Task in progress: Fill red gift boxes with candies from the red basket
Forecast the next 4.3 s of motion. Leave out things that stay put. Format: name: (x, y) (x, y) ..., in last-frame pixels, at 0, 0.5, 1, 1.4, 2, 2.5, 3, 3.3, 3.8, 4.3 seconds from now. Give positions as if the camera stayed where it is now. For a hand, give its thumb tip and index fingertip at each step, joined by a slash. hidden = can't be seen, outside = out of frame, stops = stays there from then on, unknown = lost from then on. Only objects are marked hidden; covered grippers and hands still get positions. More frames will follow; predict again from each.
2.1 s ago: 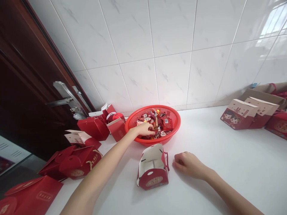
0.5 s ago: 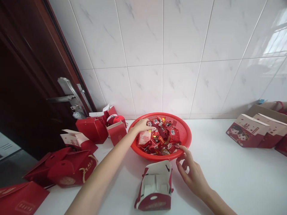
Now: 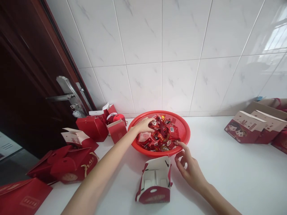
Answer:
bunch of red wrapped candies: hidden hidden hidden (160, 123) (182, 130) (188, 133) (190, 131) (189, 133) (187, 134) (186, 134)
left hand: (154, 132)/(156, 120) (153, 129)/(157, 120) (156, 138)/(158, 128) (163, 124)/(158, 129) (175, 132)/(177, 134) (160, 140)/(164, 137) (159, 143)/(159, 141) (161, 147)/(161, 146) (164, 153)/(163, 147) (163, 153)/(163, 147)
right hand: (178, 158)/(176, 144) (180, 156)/(175, 143) (179, 155)/(175, 144) (181, 152)/(180, 139) (184, 131)/(183, 137) (189, 132)/(189, 137) (192, 127)/(190, 129) (189, 130)/(190, 133) (187, 132)/(189, 135) (186, 132)/(188, 135)

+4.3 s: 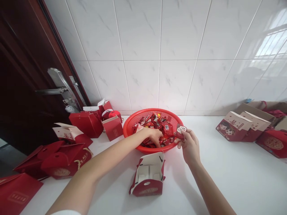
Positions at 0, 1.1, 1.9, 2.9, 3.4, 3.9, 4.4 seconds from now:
left hand: (158, 150)/(158, 144) (162, 125)/(156, 126) (156, 118)/(156, 118) unknown
right hand: (180, 129)/(182, 133) (179, 130)/(182, 132) (179, 130)/(181, 132) (178, 130)/(180, 132) (178, 129)/(180, 132) (174, 131)/(173, 133) (175, 130)/(174, 133)

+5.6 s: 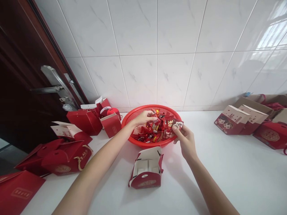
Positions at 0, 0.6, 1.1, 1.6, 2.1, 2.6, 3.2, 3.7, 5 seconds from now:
red gift box with red cord handle: (147, 170) (147, 170) (147, 170) (147, 170) (147, 170) (147, 170) (147, 170) (147, 170) (147, 176)
bunch of red wrapped candies: (175, 125) (179, 124) (178, 124) (177, 125) (178, 125) (177, 125) (178, 125) (167, 128) (150, 157)
left hand: (160, 119)/(155, 118) (171, 120)/(168, 118) (160, 133)/(160, 132) (158, 129)/(155, 130) (161, 135)/(159, 135) (164, 129)/(160, 129) (165, 122)/(160, 122) (156, 130)/(153, 121) (141, 184)/(152, 154)
right hand: (172, 126)/(172, 128) (176, 125)/(174, 124) (175, 126)/(174, 126) (175, 125)/(174, 126) (175, 126)/(174, 127) (175, 126)/(174, 127) (175, 126)/(175, 127) (171, 131)/(168, 128) (156, 158)/(155, 160)

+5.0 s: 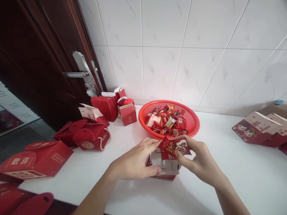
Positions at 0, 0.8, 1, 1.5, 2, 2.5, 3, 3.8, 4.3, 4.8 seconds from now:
red gift box with red cord handle: (163, 165) (164, 165) (164, 165) (165, 165) (164, 165) (164, 163) (162, 170) (161, 166) (165, 166) (166, 166)
bunch of red wrapped candies: (174, 148) (171, 155) (171, 156) (168, 157) (164, 164) (164, 164) (164, 164) hidden hidden hidden
left hand: (160, 170)/(170, 146) (163, 180)/(166, 139) (162, 179)/(166, 140) (162, 179)/(167, 142) (162, 178)/(167, 140) (165, 178)/(169, 138) (156, 176)/(168, 144) (160, 180)/(160, 142) (166, 172)/(165, 152) (165, 163)/(166, 156)
right hand: (177, 150)/(176, 152) (176, 153)/(171, 155) (174, 155)/(170, 159) (171, 150)/(171, 153) (174, 146)/(168, 143) (176, 143)/(175, 146) (170, 159)/(162, 151) (168, 153)/(166, 148) (174, 169)/(168, 150) (174, 161)/(169, 145)

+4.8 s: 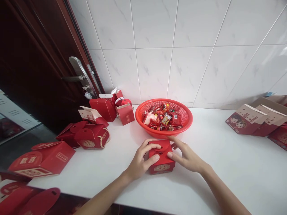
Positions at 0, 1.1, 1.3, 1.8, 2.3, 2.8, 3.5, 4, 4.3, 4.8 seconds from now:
red gift box with red cord handle: (161, 158) (164, 156) (165, 156) (165, 156) (165, 154) (164, 151) (164, 155) (167, 160) (165, 162) (169, 168)
left hand: (159, 154)/(161, 149) (150, 152)/(149, 153) (151, 149)/(149, 150) (152, 153)/(151, 146) (160, 163)/(156, 137) (156, 165)/(153, 135) (146, 143)/(149, 138) (164, 141)/(165, 129) (160, 131)/(165, 125) (170, 158)/(164, 129)
right hand: (167, 153)/(164, 139) (168, 149)/(167, 148) (168, 149)/(168, 149) (168, 149)/(168, 148) (169, 147)/(166, 144) (168, 147)/(166, 141) (169, 147)/(166, 142) (167, 139)/(163, 135) (159, 143)/(164, 140) (169, 137)/(172, 133)

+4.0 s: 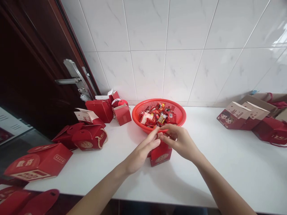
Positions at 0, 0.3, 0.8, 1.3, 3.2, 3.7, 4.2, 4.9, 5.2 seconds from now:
red gift box with red cord handle: (161, 152) (159, 152) (162, 154) (171, 156) (245, 130) (254, 130) stops
red gift box with beige rope handle: (89, 137) (89, 137) (89, 137) (89, 137) (89, 137) (89, 137) (94, 137) (137, 144) (155, 147)
left hand: (159, 138)/(160, 127) (155, 128)/(160, 124) (164, 153)/(159, 127) (174, 167)/(165, 129) (176, 162)/(171, 168) (172, 157)/(167, 164) (97, 131)/(89, 127) (132, 151)/(130, 133) (152, 159)/(152, 143)
right hand: (161, 136)/(159, 133) (155, 139)/(159, 137) (162, 133)/(166, 130) (175, 136)/(175, 132) (245, 127)/(247, 125) unknown

